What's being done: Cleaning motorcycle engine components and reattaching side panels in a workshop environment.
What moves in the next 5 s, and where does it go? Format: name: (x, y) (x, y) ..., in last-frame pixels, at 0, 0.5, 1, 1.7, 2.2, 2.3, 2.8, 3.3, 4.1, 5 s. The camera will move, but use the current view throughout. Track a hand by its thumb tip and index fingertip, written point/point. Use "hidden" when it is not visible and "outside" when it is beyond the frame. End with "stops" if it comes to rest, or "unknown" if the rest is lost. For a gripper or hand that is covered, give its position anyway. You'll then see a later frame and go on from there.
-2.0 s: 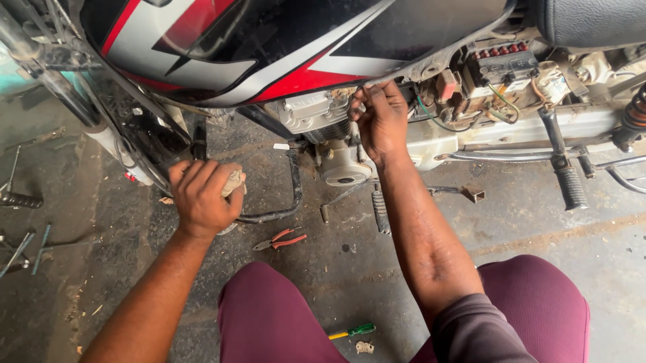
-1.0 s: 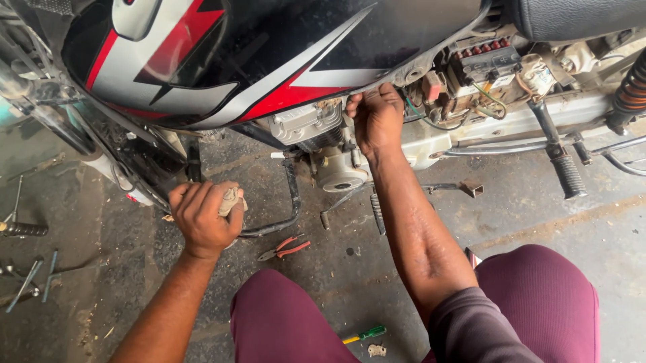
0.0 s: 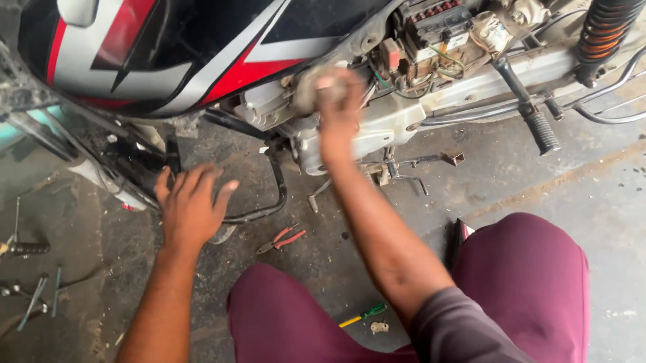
dirty beige rag: (318, 89) (304, 97) (301, 85) (354, 153) (355, 114) (351, 115) (315, 128) (323, 120) (408, 242) (372, 290)
black, red and silver side panel: (462, 234) (462, 234) (462, 234) (462, 234) (462, 234) (462, 234) (462, 234) (462, 234) (462, 234) (562, 307)
left hand: (234, 186)/(220, 173) (266, 158)/(256, 148) (283, 93)/(287, 105) (285, 111)/(277, 100) (225, 189)/(221, 180) (223, 188)/(221, 182) (221, 192)/(220, 181) (220, 190)/(218, 177) (380, 243)/(365, 248) (461, 281)/(442, 253)
right hand: (321, 86)/(337, 71) (314, 113)/(310, 96) (296, 76)/(306, 59) (350, 137)/(351, 132) (288, 99)/(299, 76) (291, 96)/(304, 80) (305, 87)/(296, 72) (316, 123)/(316, 114) outside outside

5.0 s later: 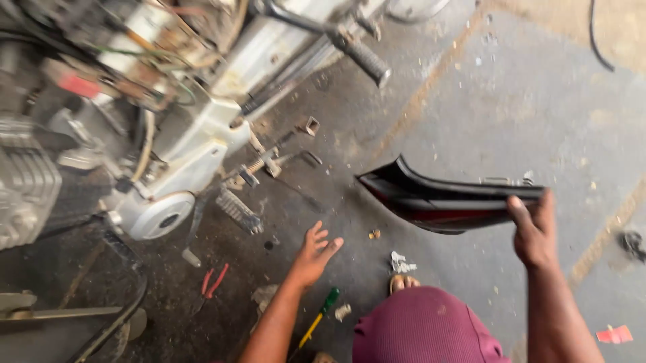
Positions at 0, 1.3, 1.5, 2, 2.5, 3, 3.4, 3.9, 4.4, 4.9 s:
black, red and silver side panel: (444, 202) (201, 64) (168, 64) (141, 42) (155, 28) (177, 39) (175, 41) (109, 25) outside (69, 23)
left hand: (339, 243)/(320, 221) (120, 190)/(158, 193) (73, 171)/(98, 171) (27, 130)/(33, 126) (33, 146)/(32, 131) (63, 155)/(63, 147) (45, 141)/(48, 139) outside outside outside
right hand: (515, 202)/(524, 191) outside outside outside outside outside outside outside outside outside

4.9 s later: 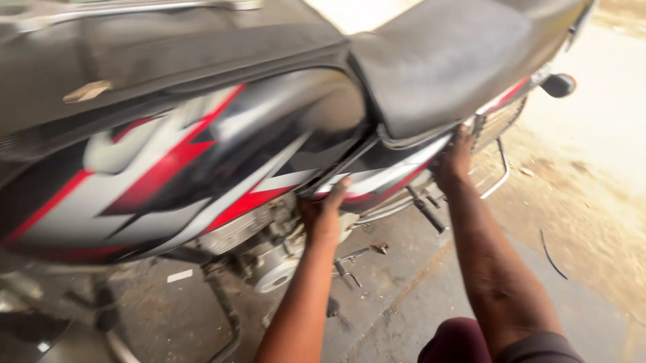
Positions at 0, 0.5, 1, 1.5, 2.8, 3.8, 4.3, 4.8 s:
black, red and silver side panel: (389, 171) (378, 177) (379, 173) (405, 165) (440, 167) (414, 176) (416, 158) (378, 180)
left hand: (346, 183)/(325, 166) (367, 180)/(346, 164) (358, 180)/(333, 174) (379, 174)/(348, 164) (383, 184)/(370, 171) (385, 177)/(362, 168) (375, 173)/(353, 166) (234, 335)/outside
right hand: (464, 128)/(451, 132) (470, 128)/(460, 134) (468, 130)/(463, 131) (474, 129)/(468, 128) (492, 133)/(480, 126) (496, 129)/(487, 131) (395, 191)/(401, 151) (359, 102)/(362, 93)

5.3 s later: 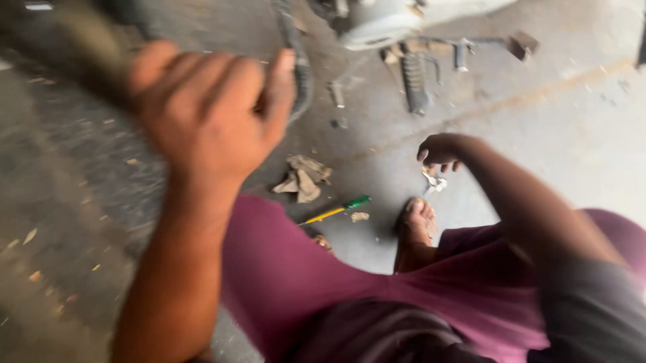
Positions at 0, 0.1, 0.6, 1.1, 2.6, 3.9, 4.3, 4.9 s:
bunch of keys: (434, 183) (434, 183) (449, 180) (555, 171) outside outside outside outside
left hand: (276, 56)/(242, 107) (285, 74)/(246, 121) (272, 86)/(244, 124) (523, 163)/(502, 161) outside outside outside outside
right hand: (429, 163)/(420, 160) (440, 177)/(431, 170) (448, 178)/(442, 172) (526, 170)/(522, 149) outside outside outside (613, 92)/(581, 95)

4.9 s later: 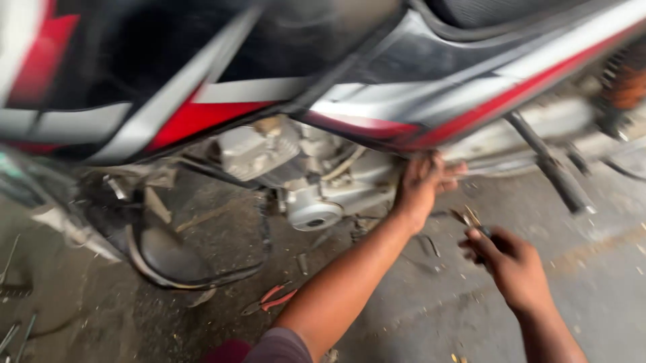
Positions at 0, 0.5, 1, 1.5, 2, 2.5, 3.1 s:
dirty beige rag: (317, 351) (317, 351) (317, 351) (317, 351) (317, 351) (317, 351) outside
bunch of keys: (474, 226) (254, 129) outside outside outside hidden hidden
left hand: (437, 155)/(442, 152) (144, 236)/(85, 217) (170, 243)/(141, 225) (163, 240)/(137, 222) (161, 240)/(133, 223) (153, 251)/(142, 247) outside
right hand: (475, 232)/(467, 239) (264, 112)/(233, 116) outside outside outside (315, 360)/(301, 354) outside

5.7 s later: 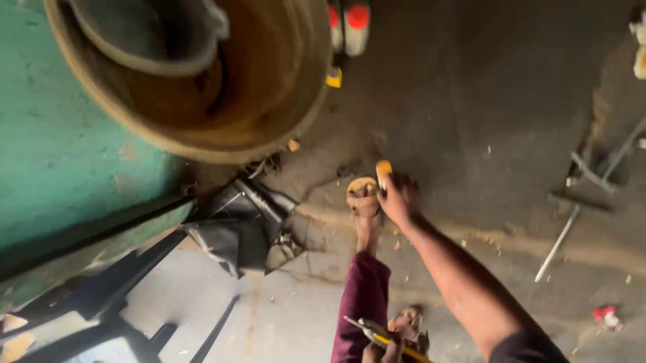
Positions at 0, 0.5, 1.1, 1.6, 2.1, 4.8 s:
dirty beige rag: (406, 325) hidden hidden (622, 296) (624, 253) hidden
red-handled pliers: (373, 331) (399, 309) (435, 277) (556, 240) outside outside
green and yellow screwdriver: (396, 346) (420, 332) (454, 314) (517, 276) (609, 201) (609, 201)
small orange bottle: (385, 173) (360, 74) (354, 74) stops
silver ring spanner: hidden hidden hidden (619, 175) (619, 175) outside
right hand: (380, 191)/(386, 179) (360, 79)/(358, 66) (428, 179)/(421, 177) (576, 234)/(560, 226) (615, 279)/(596, 256) outside

